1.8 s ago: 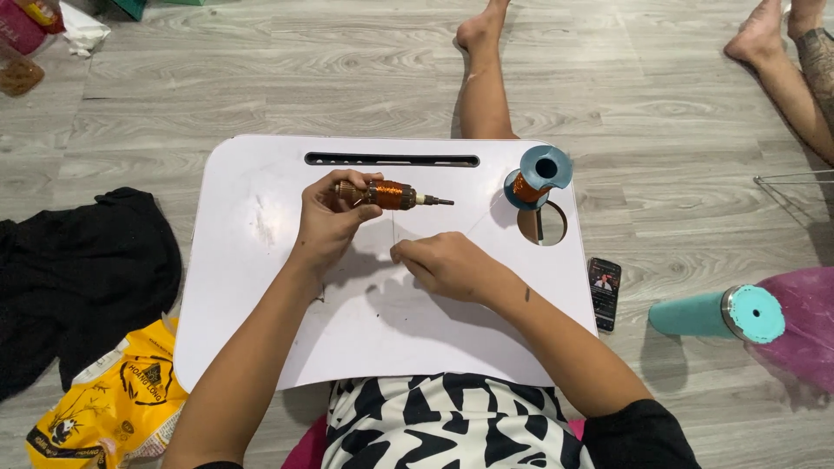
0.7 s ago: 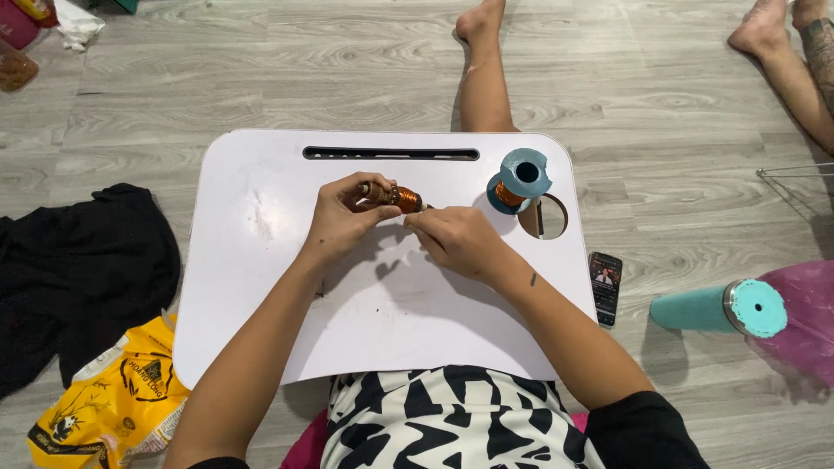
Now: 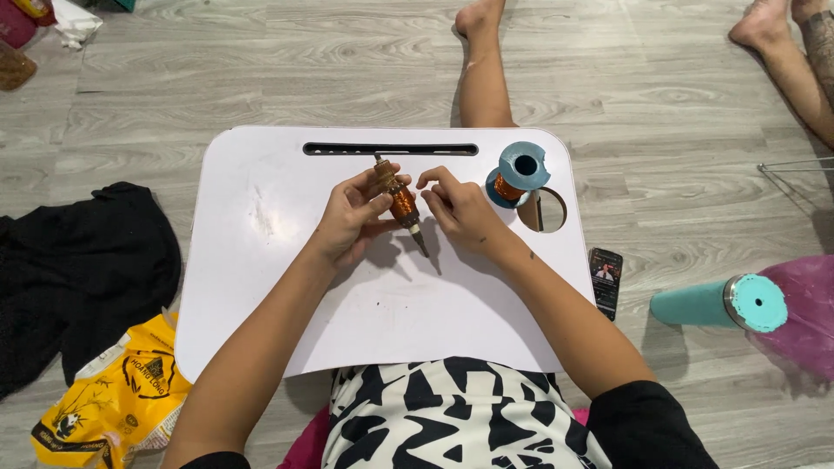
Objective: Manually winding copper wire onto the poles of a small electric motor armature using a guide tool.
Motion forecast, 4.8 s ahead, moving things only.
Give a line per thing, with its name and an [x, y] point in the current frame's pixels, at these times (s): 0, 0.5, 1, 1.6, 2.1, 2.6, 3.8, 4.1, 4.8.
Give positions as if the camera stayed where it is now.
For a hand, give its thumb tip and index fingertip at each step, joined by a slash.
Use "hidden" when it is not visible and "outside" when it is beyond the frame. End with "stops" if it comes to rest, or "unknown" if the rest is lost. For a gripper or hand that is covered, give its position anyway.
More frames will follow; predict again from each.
copper-wound motor armature: [403, 205] [393, 203] [380, 201] [346, 177] [141, 144] [193, 149] [391, 199] [406, 209] [383, 173]
blue spool of copper wire: [516, 177] [516, 177] [516, 177] [510, 177] [546, 152] stops
left hand: [392, 198]/[396, 169] [398, 193]/[409, 173] [399, 201]/[401, 174] [363, 183]/[363, 156] [164, 143]/[157, 122] [219, 147]/[206, 112] [386, 186]/[393, 176] [403, 209]/[400, 191] [386, 185]/[366, 169]
right hand: [427, 194]/[419, 187] [421, 208]/[416, 203] [441, 195]/[443, 196] [509, 148]/[521, 198] [542, 127]/[558, 175] [531, 138]/[547, 176] [425, 181]/[422, 181] [432, 173]/[429, 173] [405, 214]/[399, 211]

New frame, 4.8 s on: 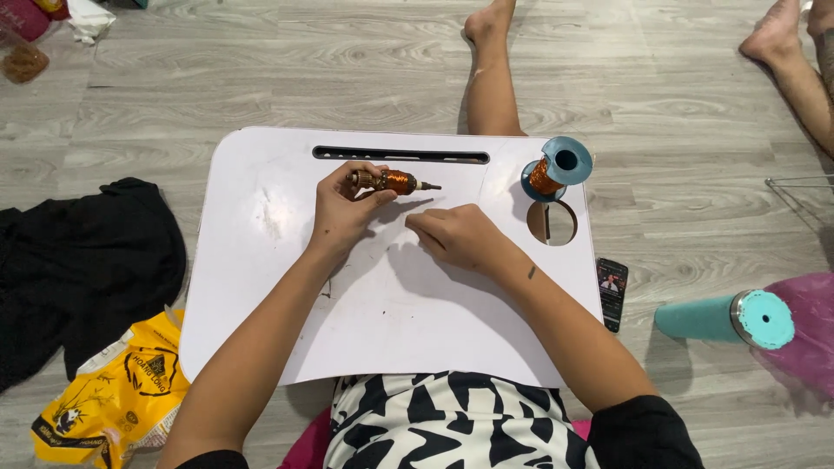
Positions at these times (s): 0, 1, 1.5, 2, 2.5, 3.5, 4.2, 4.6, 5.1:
copper-wound motor armature: [396, 182] [400, 187] [427, 231] [401, 194] [421, 216] [403, 193] [421, 220] [406, 211] [401, 208]
left hand: [399, 194]/[379, 177] [400, 204]/[382, 189] [422, 246]/[412, 229] [402, 214]/[383, 201] [416, 234]/[407, 219] [405, 207]/[387, 190] [411, 205]/[416, 194] [410, 201]/[420, 183] [410, 197]/[412, 174]
right hand: [417, 224]/[410, 221] [416, 232]/[413, 232] [455, 181]/[441, 183] [416, 233]/[411, 236] [452, 194]/[443, 193] [428, 214]/[421, 210] [464, 182]/[446, 178] [451, 195]/[436, 189] [454, 208]/[440, 199]

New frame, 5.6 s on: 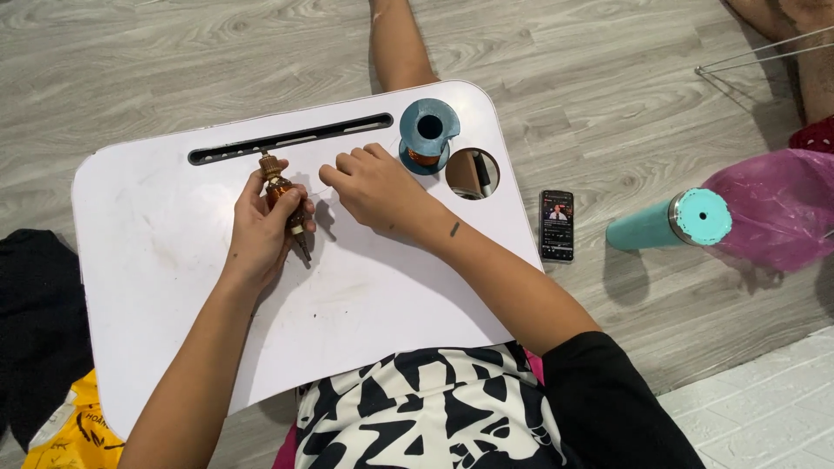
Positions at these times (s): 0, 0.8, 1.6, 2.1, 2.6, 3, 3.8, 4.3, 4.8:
copper-wound motor armature: [283, 202] [281, 202] [214, 191] [107, 200] outside [189, 178] [271, 193] [294, 199] [293, 193]
blue spool of copper wire: [426, 137] [406, 131] [407, 140] [426, 125] [444, 111] [433, 118] stops
left hand: [295, 191]/[288, 162] [305, 196]/[289, 164] [241, 190]/[239, 163] [130, 191]/[117, 165] outside [221, 178]/[203, 127] [261, 170]/[274, 164] [290, 192]/[298, 170] [300, 213]/[285, 174]
right hand: [340, 184]/[327, 179] [386, 128]/[394, 100] [383, 121]/[432, 146] [399, 98]/[451, 126] [418, 80]/[466, 102] [282, 210]/[278, 174] [315, 176]/[316, 177] [319, 161]/[323, 161] [318, 181]/[316, 183]

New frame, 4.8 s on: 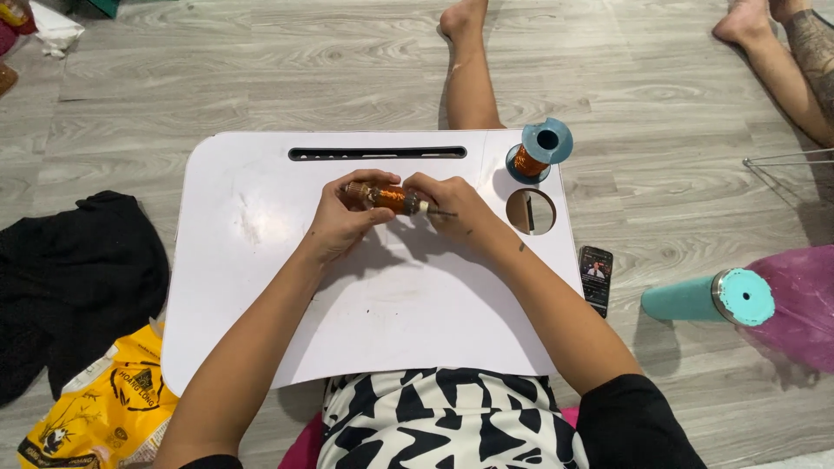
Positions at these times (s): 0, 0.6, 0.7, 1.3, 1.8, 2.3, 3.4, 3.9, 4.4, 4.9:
copper-wound motor armature: [392, 198] [387, 188] [398, 197] [403, 214] [381, 190] [382, 187] [374, 181] [364, 176] [414, 219] [389, 199]
left hand: [397, 216]/[387, 180] [396, 201]/[380, 180] [402, 210]/[388, 187] [403, 234]/[389, 215] [388, 204]/[374, 184] [389, 201]/[381, 176] [384, 189]/[366, 173] [376, 183]/[356, 168] [415, 239]/[418, 205] [400, 219]/[392, 181]
right hand: [415, 191]/[412, 193] [417, 199]/[408, 200] [420, 190]/[411, 192] [424, 190]/[412, 193] [408, 232]/[399, 228] [411, 427]/[425, 423] [403, 225]/[393, 211] [401, 209]/[398, 205] [437, 185]/[428, 183] [415, 211]/[409, 209]

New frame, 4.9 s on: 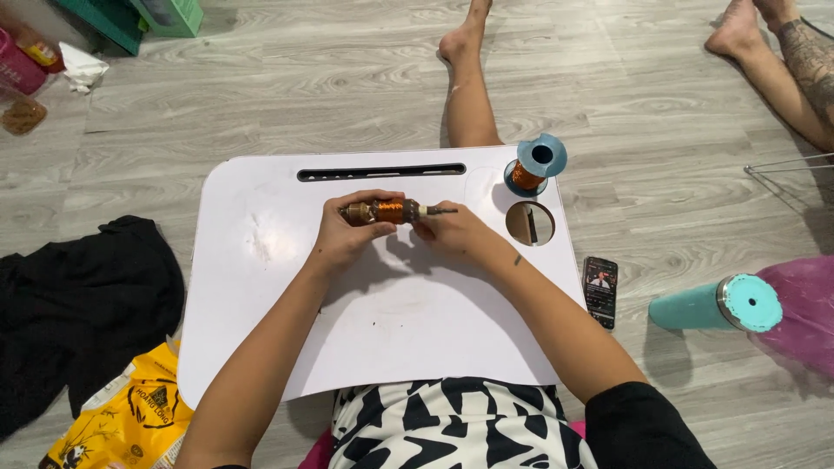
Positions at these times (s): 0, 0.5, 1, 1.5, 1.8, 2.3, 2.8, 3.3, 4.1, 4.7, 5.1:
copper-wound motor armature: [392, 211] [388, 208] [388, 202] [399, 216] [408, 228] [369, 188] [408, 234] [372, 190] [400, 233] [367, 193] [377, 195]
left hand: [403, 229]/[395, 194] [394, 228]/[391, 195] [395, 227]/[388, 193] [400, 233]/[400, 203] [406, 249]/[407, 219] [381, 211]/[365, 179] [405, 251]/[407, 221] [374, 207]/[362, 181] [397, 247]/[392, 219] [366, 207]/[356, 180] [383, 209]/[361, 177]
right hand: [418, 222]/[412, 221] [421, 203]/[408, 200] [417, 221]/[421, 223] [418, 212]/[418, 214] [426, 208]/[422, 212] [407, 226]/[405, 229] [427, 201]/[421, 205] [395, 231]/[401, 233] [421, 208]/[410, 207] [393, 230]/[383, 226] [407, 222]/[389, 216]

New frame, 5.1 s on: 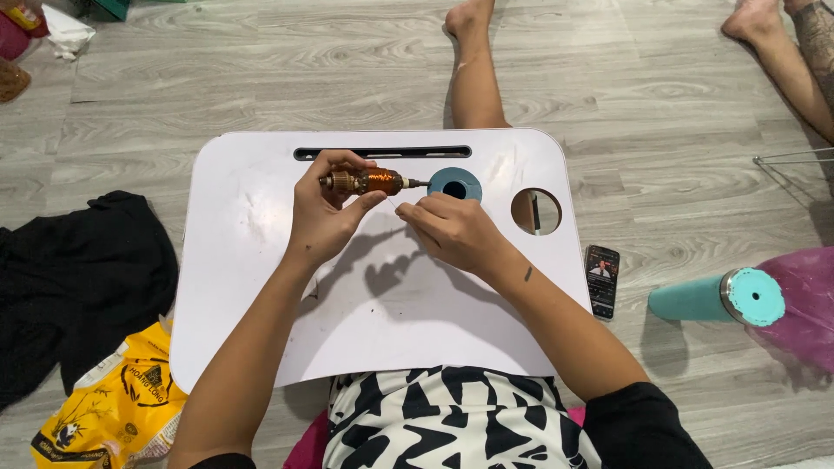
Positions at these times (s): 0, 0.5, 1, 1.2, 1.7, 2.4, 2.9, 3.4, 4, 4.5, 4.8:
copper-wound motor armature: [378, 181] [389, 208] [390, 201] [389, 201] [371, 195] [292, 152] [212, 147] [350, 174] [383, 197] [401, 207] [402, 197]
blue spool of copper wire: [453, 195] [453, 195] [453, 195] [453, 195] [450, 202] [495, 171] [531, 147] stops
left hand: [384, 196]/[361, 161] [381, 206]/[353, 168] [375, 183]/[394, 168] [391, 204]/[398, 168] [383, 204]/[381, 156] [310, 160]/[293, 122] [234, 145]/[203, 122] [368, 182]/[346, 133] [377, 180]/[388, 153] [391, 190]/[387, 172] [395, 206]/[375, 184]
right hand: [410, 210]/[391, 204] [416, 199]/[405, 197] [417, 203]/[410, 196] [418, 205]/[409, 201] [454, 179]/[454, 205] [505, 140]/[513, 169] [533, 126]/[527, 149] [421, 200]/[422, 178] [418, 197]/[421, 198] [435, 186]/[437, 186] [432, 183]/[427, 180]

